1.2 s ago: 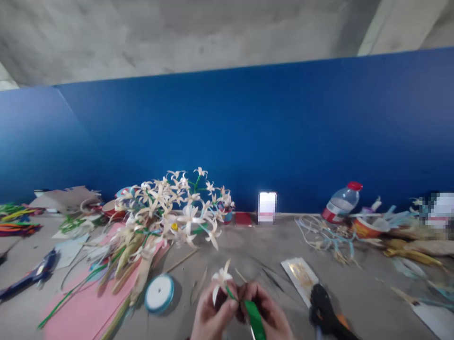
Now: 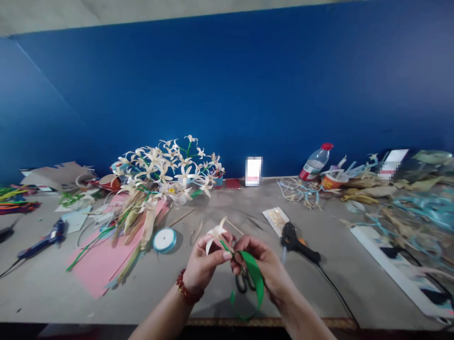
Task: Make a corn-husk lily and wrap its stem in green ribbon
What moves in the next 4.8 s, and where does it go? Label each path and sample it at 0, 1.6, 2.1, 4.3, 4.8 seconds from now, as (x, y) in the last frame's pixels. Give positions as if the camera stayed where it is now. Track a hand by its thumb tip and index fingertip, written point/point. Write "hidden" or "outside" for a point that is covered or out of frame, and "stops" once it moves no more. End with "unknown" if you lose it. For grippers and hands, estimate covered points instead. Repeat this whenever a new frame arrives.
white corn-husk lily: (217, 235) (212, 236) (211, 230) (187, 251) (191, 260)
green ribbon: (255, 277) hidden (242, 265) (211, 265) (220, 265)
left hand: (230, 255)/(226, 253) (220, 247)/(223, 248) (224, 244)/(223, 242) (204, 247)/(207, 247) (211, 246)/(211, 247)

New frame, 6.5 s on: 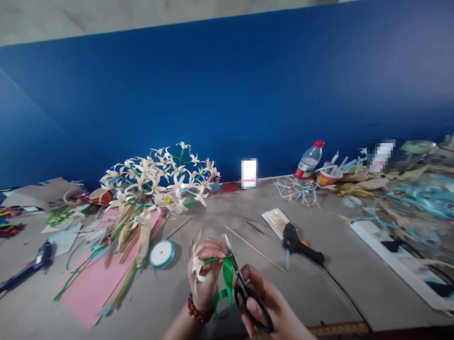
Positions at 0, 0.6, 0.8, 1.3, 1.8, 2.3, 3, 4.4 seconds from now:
white corn-husk lily: (199, 265) (198, 264) (197, 263) (194, 251) (197, 256) (201, 252) (274, 218) (229, 240)
green ribbon: (228, 279) (225, 281) (225, 281) (215, 286) (221, 285) (224, 280) (270, 256) (252, 271)
black-handled scissors: (241, 282) (242, 284) (241, 284) (247, 266) (247, 276) (251, 278) stops
black hot glue gun: (297, 244) (297, 244) (297, 244) (297, 244) (297, 244) (296, 242) (297, 241) (302, 281)
left hand: (219, 257)/(222, 259) (218, 259)/(223, 263) (216, 259)/(220, 263) (214, 254)/(216, 254) (216, 260)/(217, 259) (218, 257)/(219, 256) (288, 227)/(280, 228) (249, 246)/(246, 245)
right hand: (250, 302)/(239, 290) (257, 306)/(233, 296) (255, 307)/(233, 293) (245, 274)/(250, 271) (250, 270)/(249, 272) (305, 251)/(302, 239) (302, 250)/(296, 240) (294, 290)/(284, 274)

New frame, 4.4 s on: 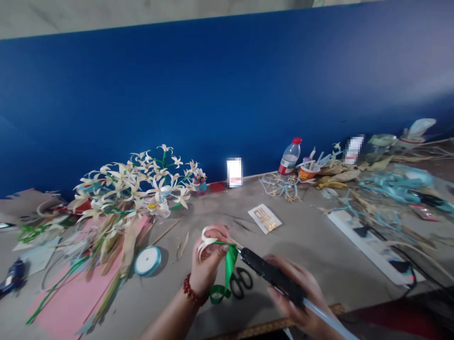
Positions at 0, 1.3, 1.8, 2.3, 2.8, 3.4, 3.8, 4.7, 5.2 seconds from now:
white corn-husk lily: (208, 242) (198, 250) (196, 242) (188, 242) (189, 256) (185, 270) (193, 275) (188, 261) (188, 259)
green ribbon: (229, 270) (222, 279) (214, 276) (202, 279) (196, 291) (211, 308) (242, 289) (270, 265) (256, 279)
black hot glue gun: (273, 276) (267, 286) (271, 268) (274, 239) stops
left hand: (227, 245)/(225, 245) (218, 254)/(217, 254) (213, 252)/(216, 252) (205, 250)/(208, 252) (208, 263)/(209, 262) (210, 276)/(211, 276) (213, 280)/(214, 279) (206, 268)/(203, 265) (208, 268)/(205, 265)
right hand: (271, 284)/(261, 269) (270, 288)/(266, 288) (274, 273)/(266, 257) (280, 246)/(277, 237) (220, 271)/(211, 277) (228, 281)/(219, 285) (222, 261)/(228, 263) (218, 256)/(217, 258) (216, 252)/(223, 257)

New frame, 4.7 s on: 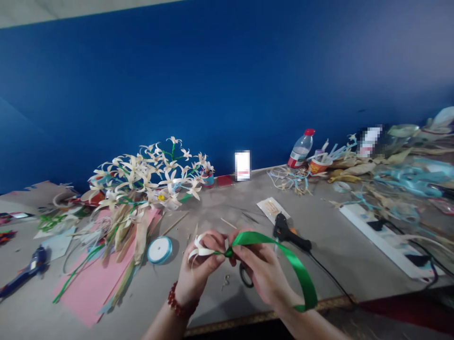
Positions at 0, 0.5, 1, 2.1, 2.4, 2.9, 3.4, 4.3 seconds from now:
white corn-husk lily: (204, 250) (204, 248) (199, 261) (200, 240) (204, 243) (205, 254) (205, 251) (201, 251)
green ribbon: (287, 255) (273, 268) (256, 224) (222, 261) (228, 274) (235, 281) (263, 291) (227, 262)
left hand: (222, 257)/(219, 254) (224, 257)/(220, 254) (222, 261)/(219, 262) (221, 245)/(218, 245) (225, 249)/(224, 248) (224, 255)/(228, 257) (227, 262)/(230, 263) (222, 253)/(223, 257)

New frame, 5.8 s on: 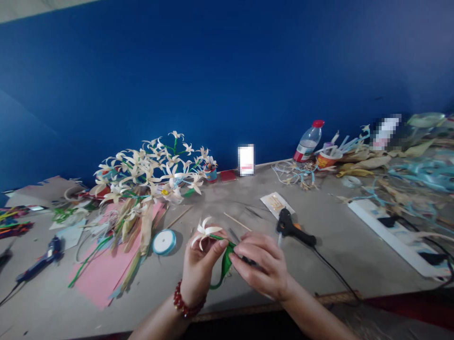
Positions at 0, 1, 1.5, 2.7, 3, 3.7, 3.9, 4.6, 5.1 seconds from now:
white corn-husk lily: (205, 233) (211, 227) (214, 223) (220, 216) (219, 214) (220, 214) (223, 217) (218, 229) (215, 231)
green ribbon: (226, 263) (223, 259) (227, 247) (231, 242) (232, 240) (234, 238) (235, 244) (232, 255) (232, 243)
black hot glue gun: (291, 228) (291, 228) (289, 226) (322, 209) (279, 265) (271, 239) (257, 232) (255, 220) (252, 219)
left hand: (226, 239)/(224, 239) (226, 238)/(221, 240) (226, 233)/(221, 237) (231, 226)/(226, 232) (232, 224)/(228, 229) (233, 223)/(228, 229) (236, 228)/(232, 232) (233, 236)/(232, 234) (233, 239)/(233, 237)
right hand: (237, 256)/(233, 265) (238, 263)/(230, 262) (296, 237)/(293, 223) (324, 216)/(304, 215) (275, 275)/(270, 258) (254, 246)/(257, 236) (245, 236)/(247, 230) (241, 236)/(242, 233) (238, 238)/(241, 233)

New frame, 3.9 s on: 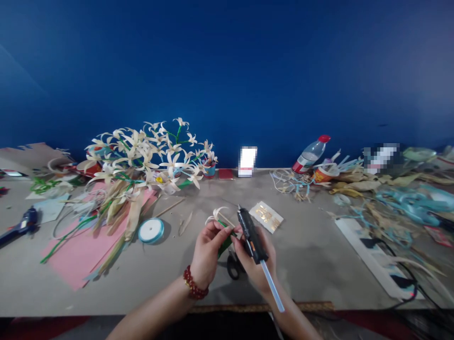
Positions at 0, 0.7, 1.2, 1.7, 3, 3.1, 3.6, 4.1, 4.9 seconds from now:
white corn-husk lily: (217, 215) (211, 226) (208, 228) (207, 225) (204, 216) (204, 218) (202, 223) (203, 227) (206, 220)
green ribbon: (226, 244) (221, 254) (223, 242) (214, 271) (221, 239) (220, 240) (219, 252) (220, 249) (222, 241)
black hot glue gun: (251, 236) (251, 223) (249, 222) (249, 223) (249, 235) (248, 235) (253, 245) (249, 247) (248, 265)
left hand: (229, 228)/(224, 231) (226, 236)/(224, 233) (225, 239)/(224, 236) (225, 238)/(223, 238) (220, 226)/(218, 228) (221, 227)/(219, 228) (222, 230)/(221, 228) (223, 233)/(221, 232) (223, 228)/(217, 230)
right hand: (236, 237)/(239, 232) (233, 237)/(234, 234) (230, 238)/(233, 234) (230, 238)/(231, 234) (228, 239)/(229, 238) (227, 238)/(229, 238) (230, 242)/(230, 241) (229, 245)/(232, 243) (241, 268)/(241, 265)

